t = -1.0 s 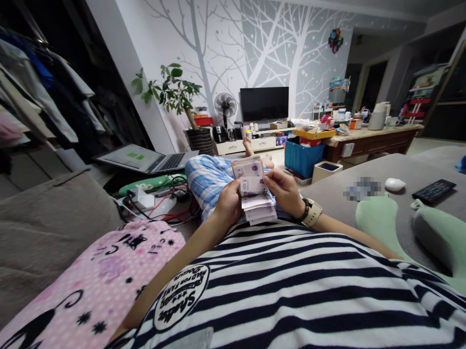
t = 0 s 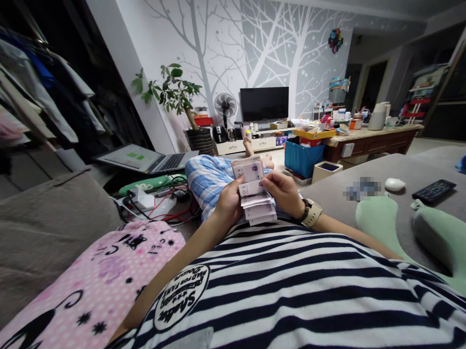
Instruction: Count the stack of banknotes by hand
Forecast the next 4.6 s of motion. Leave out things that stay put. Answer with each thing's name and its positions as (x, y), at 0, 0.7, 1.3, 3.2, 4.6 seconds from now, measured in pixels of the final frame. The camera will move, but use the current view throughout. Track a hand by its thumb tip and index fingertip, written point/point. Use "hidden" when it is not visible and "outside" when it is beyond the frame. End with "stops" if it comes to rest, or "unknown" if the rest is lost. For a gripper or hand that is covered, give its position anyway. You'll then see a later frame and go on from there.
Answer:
left hand: (248, 170)/(253, 167) (249, 174)/(252, 171) (247, 172)/(251, 170) (252, 179)/(255, 172) unknown

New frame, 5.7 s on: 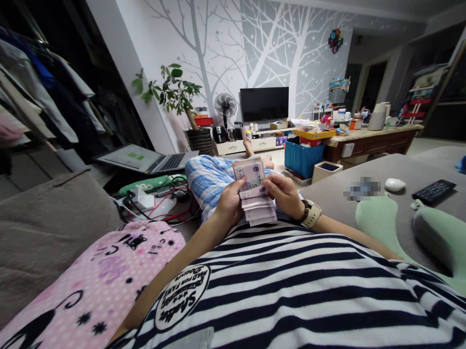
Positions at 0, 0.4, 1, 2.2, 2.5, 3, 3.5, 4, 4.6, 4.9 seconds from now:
right hand: (262, 180)/(264, 195) (257, 173)/(271, 186) (257, 174)/(268, 184) (254, 181)/(267, 187) (254, 181)/(264, 187) (259, 181)/(264, 192) (260, 182)/(265, 194) (261, 175)/(269, 188) stops

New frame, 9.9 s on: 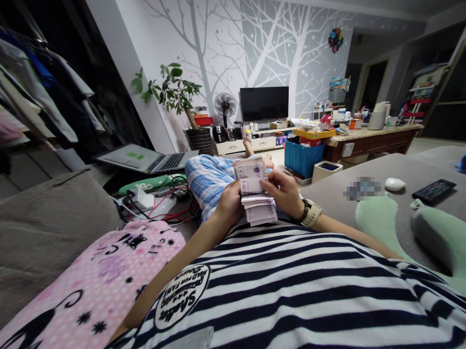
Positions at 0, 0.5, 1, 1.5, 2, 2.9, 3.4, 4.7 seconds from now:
left hand: (255, 181)/(257, 174) (252, 177)/(255, 168) (252, 176)/(254, 171) (248, 177)/(248, 174) (256, 184)/(253, 174) (249, 179)/(248, 177) stops
right hand: (254, 180)/(266, 188) (257, 177)/(266, 188) (256, 179)/(262, 186) (263, 179)/(264, 196) (253, 173)/(269, 185) (258, 176)/(268, 187) (259, 176)/(265, 185) (262, 171)/(272, 185)

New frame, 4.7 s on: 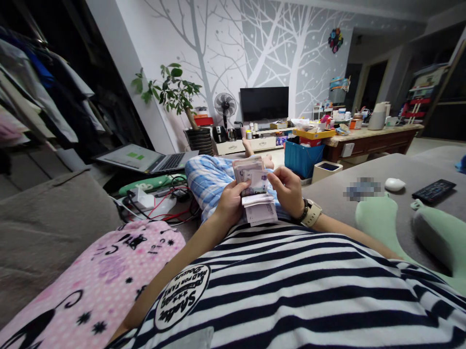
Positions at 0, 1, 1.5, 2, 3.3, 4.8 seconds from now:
left hand: (252, 182)/(249, 179) (252, 177)/(249, 174) (248, 172)/(253, 169) (248, 177)/(250, 174) stops

